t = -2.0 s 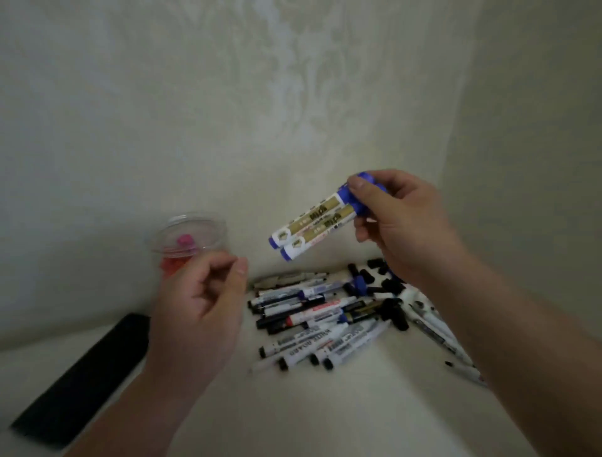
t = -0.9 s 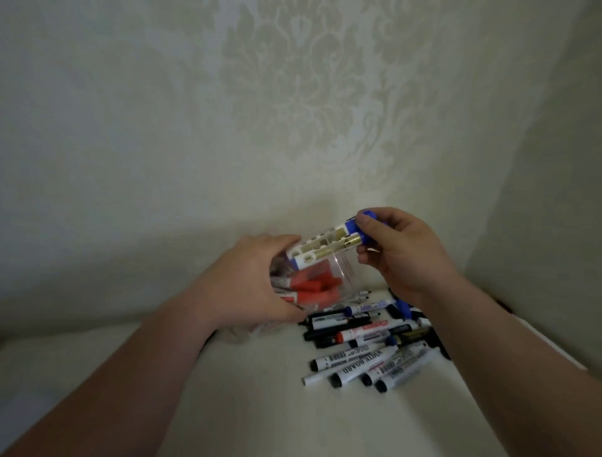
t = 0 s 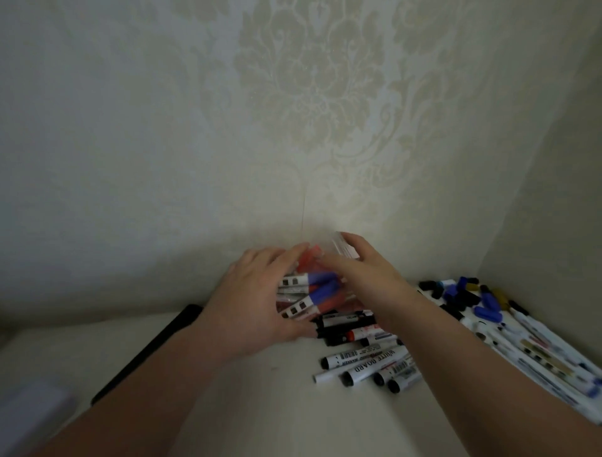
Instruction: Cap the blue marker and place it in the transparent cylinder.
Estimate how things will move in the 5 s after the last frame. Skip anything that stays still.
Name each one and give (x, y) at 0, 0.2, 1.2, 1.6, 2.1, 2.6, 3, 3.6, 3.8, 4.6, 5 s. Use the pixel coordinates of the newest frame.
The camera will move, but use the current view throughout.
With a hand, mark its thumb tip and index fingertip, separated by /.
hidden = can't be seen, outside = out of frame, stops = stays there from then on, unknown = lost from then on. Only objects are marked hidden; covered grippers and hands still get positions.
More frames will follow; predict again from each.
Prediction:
transparent plastic jar: (306, 285) (314, 276) (292, 272) (274, 280) (263, 281) stops
pair of blue-capped markers: (306, 292) (317, 282) (307, 295) (291, 293) stops
blue marker cap: (487, 315) (487, 315) (487, 315) (487, 315) (487, 315) (487, 315) (487, 315) (482, 295) (530, 298) (557, 377) (553, 372)
left hand: (318, 332)/(302, 238) (288, 325)/(269, 237) (298, 320)/(273, 248) (285, 320)/(256, 276) (453, 313)/(417, 326) (396, 270)/(402, 272) (406, 283)/(413, 287) (388, 270)/(396, 271) (406, 280)/(416, 283) (467, 325)/(474, 327) (499, 352)/(505, 355)
right hand: (313, 250)/(329, 227) (354, 250)/(362, 219) (295, 239)/(330, 202) (258, 265)/(297, 200) (509, 274)/(509, 293) (522, 311)/(514, 313) (537, 314)/(526, 309) (488, 296)/(479, 285) (520, 284)/(524, 286) (545, 350)/(555, 360) (538, 353)/(559, 357)

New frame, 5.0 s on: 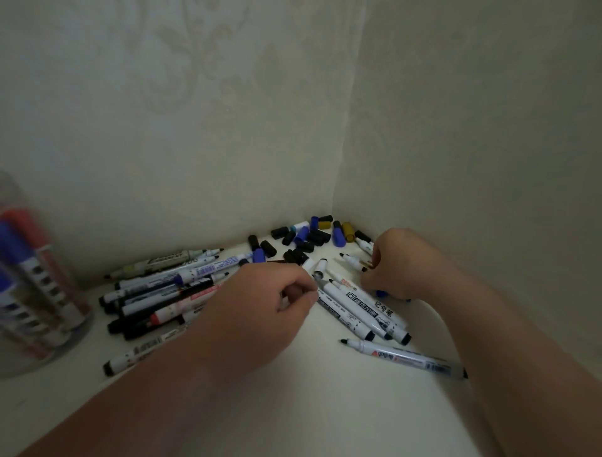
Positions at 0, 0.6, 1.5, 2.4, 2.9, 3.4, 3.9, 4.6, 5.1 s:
white marker with gold label: (374, 278) (291, 265) (285, 278) (267, 248) (234, 230) (209, 219) (252, 251) (248, 245) (238, 242)
white marker with gold label: (370, 289) (370, 289) (370, 289) (370, 289) (370, 289) (370, 289) (363, 254) (264, 268) (257, 266)
blue marker cap: (381, 292) (357, 229) (320, 251) (370, 208) (369, 266) stops
left hand: (314, 291)/(319, 294) (303, 263)/(317, 246) (315, 266)/(325, 252) (284, 240)/(288, 244) (241, 223)/(247, 223) (205, 205)/(218, 210) (258, 233)/(265, 236) (272, 244)/(268, 246) (264, 243)/(258, 249)
right hand: (369, 277)/(384, 276) (361, 215)/(366, 213) (331, 252)/(331, 241) (374, 206)/(381, 203) (366, 262)/(366, 257) (370, 278)/(371, 276) (369, 263)/(372, 254) (349, 220)/(350, 224) (339, 236)/(330, 235)

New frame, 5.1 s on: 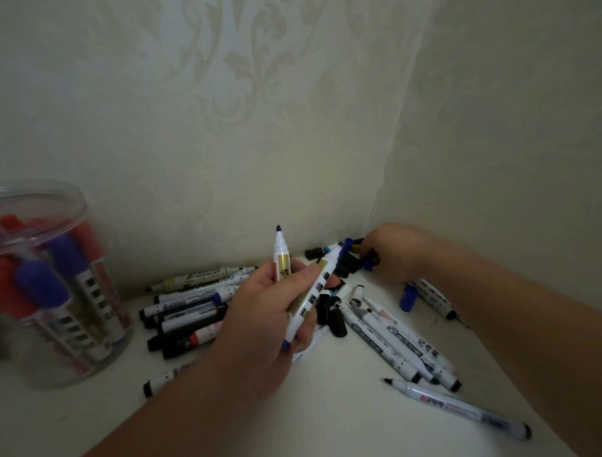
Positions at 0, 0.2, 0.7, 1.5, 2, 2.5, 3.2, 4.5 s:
white marker with gold label: (282, 266) (285, 266) (314, 284) (333, 309) (321, 301) (285, 262) (252, 254) (343, 307)
white marker with gold label: (310, 298) (310, 301) (342, 321) (343, 358) (340, 346) (307, 297) (271, 291) (311, 275)
blue marker cap: (370, 259) (379, 218) (401, 259) (403, 323) (385, 306) (330, 247) (259, 229) (323, 237)
blue marker cap: (342, 260) (342, 260) (342, 260) (342, 260) (342, 260) (342, 260) hidden (398, 264)
left hand: (317, 272)/(306, 277) (320, 274)/(314, 277) (347, 298)/(358, 299) (382, 343)/(374, 346) (367, 321)/(362, 330) (324, 297)/(311, 275) (284, 261)/(290, 255) (368, 307)/(360, 303)
right hand: (377, 262)/(366, 260) (379, 218)/(371, 217) (408, 245)/(412, 268) (408, 335)/(383, 324) (381, 311)/(370, 316) (377, 263)/(366, 267) (335, 252)/(333, 246) (391, 268)/(402, 253)

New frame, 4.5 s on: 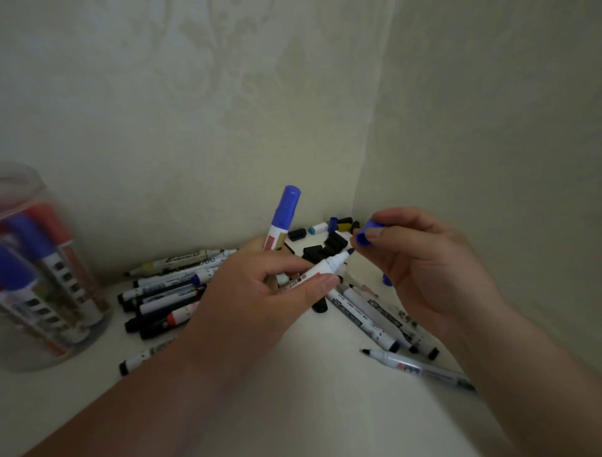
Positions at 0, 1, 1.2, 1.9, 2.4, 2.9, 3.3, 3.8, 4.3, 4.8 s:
white marker with gold label: (310, 277) (305, 284) (304, 287) (309, 287) (307, 282) (317, 280) (318, 284) (230, 143) (58, 193) (81, 286)
white marker with gold label: (274, 245) (278, 247) (276, 248) (279, 253) (274, 246) (303, 267) (306, 271) (188, 119) (4, 190) (55, 263)
blue marker cap: (287, 207) (293, 211) (289, 211) (293, 217) (285, 206) (330, 228) (342, 240) (251, 62) outside (34, 204)
blue marker cap: (369, 234) (346, 260) (344, 270) (340, 277) (332, 270) (347, 240) (357, 247) (246, 55) outside hidden
left hand: (333, 275)/(329, 273) (331, 286)/(343, 266) (332, 289)/(334, 267) (327, 295)/(332, 281) (327, 288)/(326, 271) (329, 293)/(316, 213) (329, 282)/(339, 246) (237, 221)/(240, 239) (259, 248)/(246, 275) (219, 236)/(231, 224)
right hand: (363, 238)/(373, 222) (358, 271)/(351, 247) (354, 277)/(346, 259) (347, 276)/(337, 279) (340, 251)/(342, 283) (328, 241)/(321, 252) (334, 247)/(344, 206) (225, 49)/(233, 8) outside (330, 168)/(321, 174)

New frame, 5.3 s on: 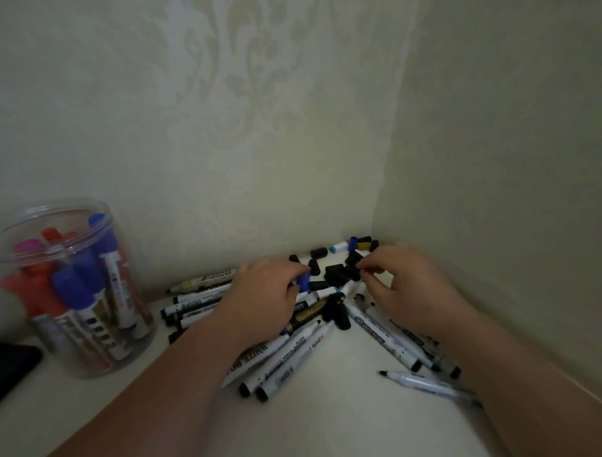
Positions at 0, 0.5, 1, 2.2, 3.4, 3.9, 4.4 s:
blue marker cap: (303, 281) (308, 276) (303, 284) (303, 284) (363, 269) (350, 286) (444, 259)
slim white marker with blue print: (254, 291) (254, 291) (254, 291) (231, 220) (312, 286) (312, 296) (315, 280)
left hand: (294, 277)/(312, 263) (300, 279)/(316, 270) (256, 261)/(266, 260) (241, 237)/(235, 204) (335, 279)/(339, 261) (346, 297)/(347, 286) (326, 272)/(336, 268)
right hand: (365, 274)/(356, 271) (415, 248)/(409, 254) (426, 277)/(430, 280) (331, 278)/(321, 276) (370, 275)/(368, 255) (362, 298)/(358, 278) (445, 251)/(435, 254)

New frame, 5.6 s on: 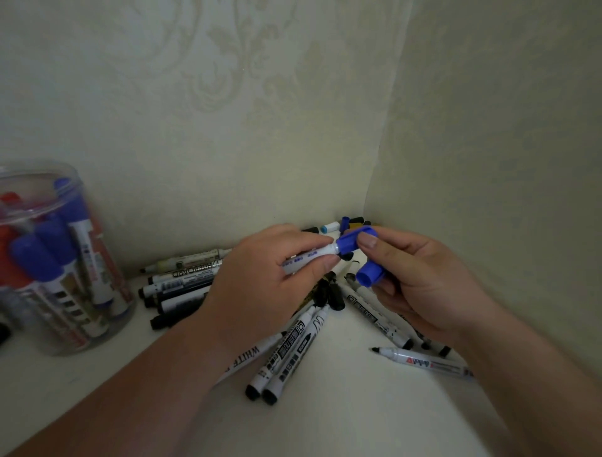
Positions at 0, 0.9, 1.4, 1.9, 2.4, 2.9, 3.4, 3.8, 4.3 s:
blue marker cap: (356, 240) (350, 268) (369, 251) (395, 272) (425, 256) (408, 275) (398, 268) (395, 273) (395, 273)
blue marker cap: (371, 273) (372, 301) (392, 284) (412, 293) (437, 277) (422, 290) (409, 276) (408, 281) (408, 281)
slim white marker with blue print: (309, 257) (306, 276) (315, 271) (318, 366) (325, 395) (324, 398) (324, 398) (324, 398) (314, 399)
left hand: (330, 252)/(337, 244) (336, 272)/(346, 263) (341, 263)/(347, 276) (372, 322)/(342, 329) (370, 360)/(329, 337) (358, 364)/(323, 350) (355, 358)/(311, 335) (341, 303)/(284, 307) (184, 256)/(208, 247)
right hand: (365, 238)/(340, 237) (354, 270)/(340, 270) (380, 247)/(362, 249) (394, 268)/(396, 277) (427, 252)/(436, 267) (404, 272)/(419, 283) (391, 274)/(406, 277) (392, 244)/(420, 253) (298, 373)/(312, 374)

